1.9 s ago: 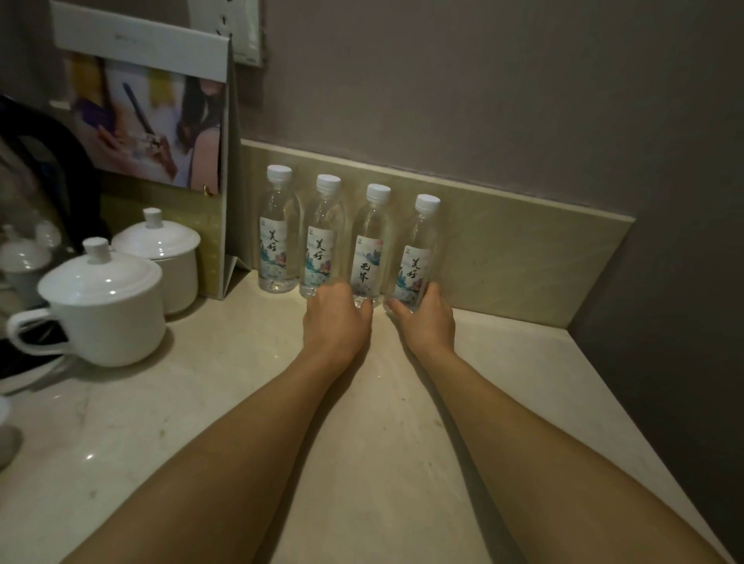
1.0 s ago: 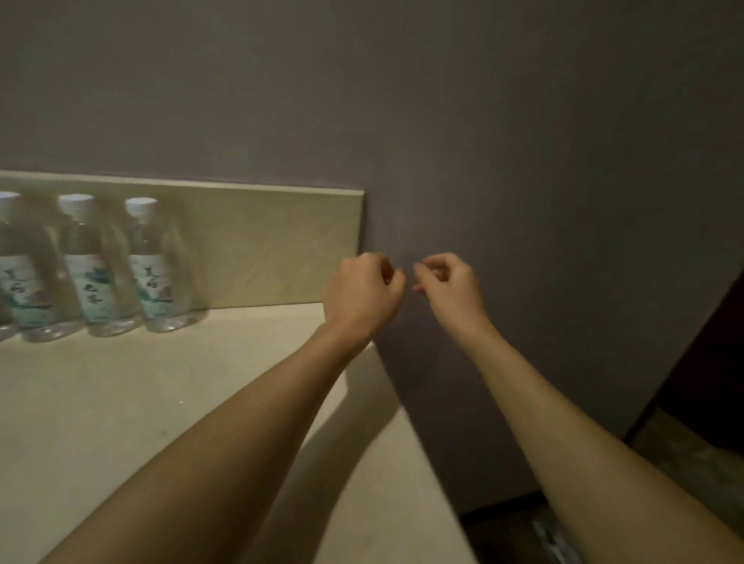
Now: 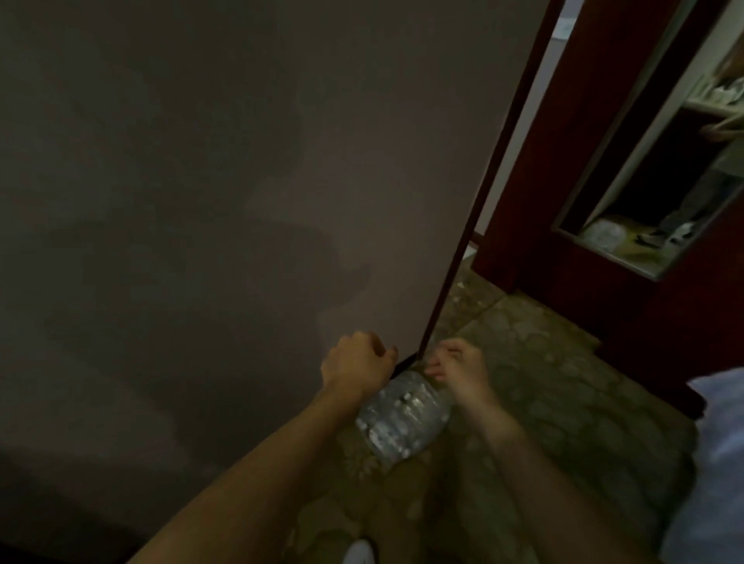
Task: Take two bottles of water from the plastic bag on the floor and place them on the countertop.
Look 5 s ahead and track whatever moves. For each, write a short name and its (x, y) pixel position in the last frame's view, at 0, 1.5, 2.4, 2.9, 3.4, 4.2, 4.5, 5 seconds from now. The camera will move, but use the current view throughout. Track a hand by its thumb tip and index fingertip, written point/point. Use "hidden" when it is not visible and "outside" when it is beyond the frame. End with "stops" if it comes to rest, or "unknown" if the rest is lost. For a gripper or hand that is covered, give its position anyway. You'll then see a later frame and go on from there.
clear water bottle with white cap: hidden hidden (407, 406) (407, 376) (395, 393) (397, 394) (393, 386) (406, 345)
clear water bottle with white cap: hidden hidden hidden hidden hidden hidden (412, 393) (421, 338)
left hand: (395, 343)/(385, 358) (409, 379)/(409, 382) (400, 396)/(395, 395) (413, 380)/(408, 372) (408, 387)/(398, 392) (411, 388)/(399, 389) (403, 385)/(393, 379) (403, 329)/(411, 337)
right hand: (438, 350)/(432, 352) (419, 386)/(417, 390) (407, 412)/(402, 401) (405, 370)/(401, 360) (410, 409)/(409, 407) (405, 411)/(403, 405) (410, 395)/(403, 382) (415, 322)/(407, 333)

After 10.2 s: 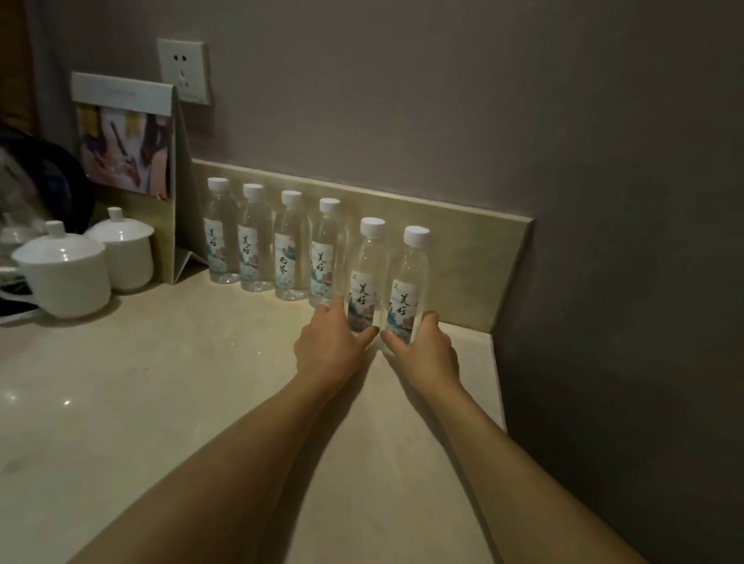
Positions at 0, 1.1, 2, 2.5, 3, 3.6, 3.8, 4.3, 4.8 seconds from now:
clear water bottle with white cap: (365, 283) (363, 262) stops
clear water bottle with white cap: (406, 291) (394, 266) stops
left hand: (380, 322)/(348, 309) (371, 302)/(347, 300) (373, 300)/(349, 300) (372, 299)/(350, 299) (372, 300)/(352, 297) stops
right hand: (384, 328)/(415, 323) (386, 306)/(413, 311) stops

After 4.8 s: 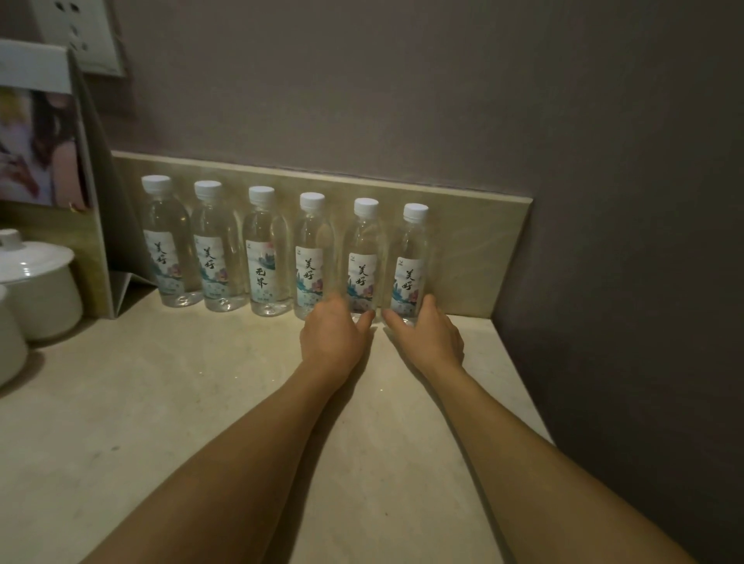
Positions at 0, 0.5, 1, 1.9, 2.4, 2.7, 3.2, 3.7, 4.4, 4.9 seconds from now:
left hand: (370, 306)/(343, 300) (366, 306)/(348, 300) (506, 299)/(494, 315) outside outside outside outside outside outside outside
right hand: (387, 306)/(417, 306) (387, 309)/(420, 303) (558, 321)/(547, 308) outside outside outside outside outside outside outside

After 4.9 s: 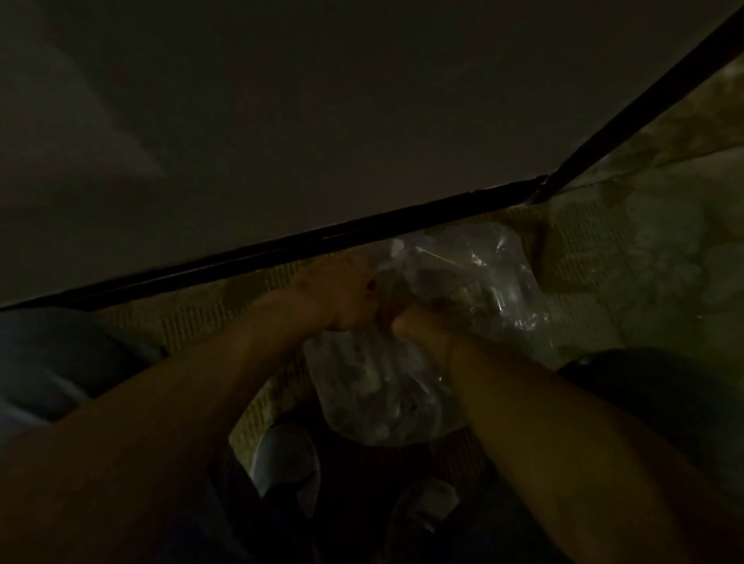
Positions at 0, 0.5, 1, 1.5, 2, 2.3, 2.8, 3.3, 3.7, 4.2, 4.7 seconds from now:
clear water bottle with white cap: hidden hidden hidden (434, 323) (498, 292) (411, 280) (386, 320) (432, 291) hidden hidden hidden
left hand: (389, 297)/(384, 267) (398, 298)/(388, 287) (409, 302)/(394, 285) (418, 303)/(405, 295) (473, 242)/(479, 299) (430, 212)/(435, 248) (416, 270)/(403, 285) (468, 229)/(432, 256) unknown
right hand: (391, 309)/(392, 299) (394, 312)/(390, 308) (415, 322)/(410, 322) (431, 292)/(457, 281) (508, 280)/(498, 309) (466, 285)/(458, 306) (428, 319)/(428, 314) (497, 270)/(537, 275) unknown

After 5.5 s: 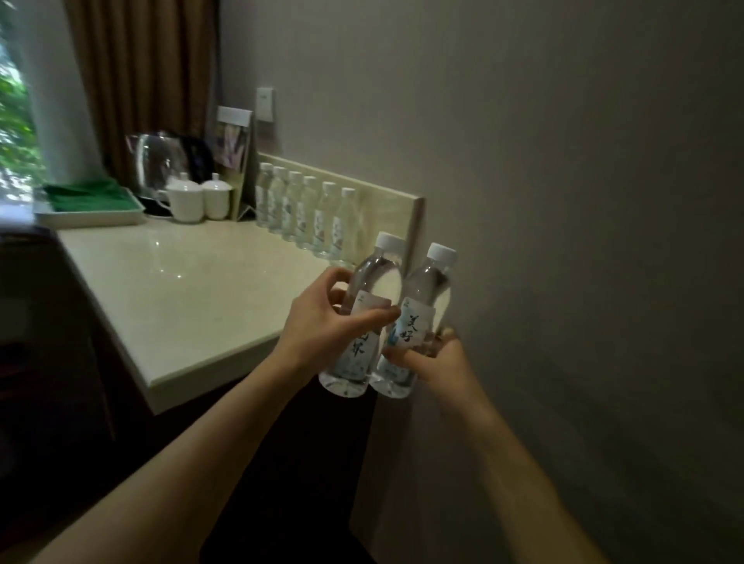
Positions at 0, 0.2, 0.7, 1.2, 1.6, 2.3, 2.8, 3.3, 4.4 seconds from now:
clear water bottle with white cap: (365, 316) (316, 295) (315, 255) (318, 238) (306, 231) (301, 230) (302, 230) (301, 230) (243, 203)
clear water bottle with white cap: (415, 322) (366, 299) (350, 261) (358, 244) (364, 239) (367, 239) (367, 237) (366, 238) hidden
left hand: (399, 314)/(369, 287) (344, 288)/(321, 265) (331, 250)/(315, 234) (332, 240)/(321, 222) (315, 233)/(311, 216) (307, 231)/(307, 215) (307, 232)/(308, 216) (306, 231)/(308, 216) (241, 198)/(250, 193)
right hand: (385, 355)/(406, 329) (342, 328)/(363, 301) (329, 280)/(349, 266) (341, 261)/(362, 253) (347, 255)/(367, 257) (349, 255)/(366, 260) (350, 254)/(367, 259) (351, 253)/(367, 260) (235, 217)/(254, 210)

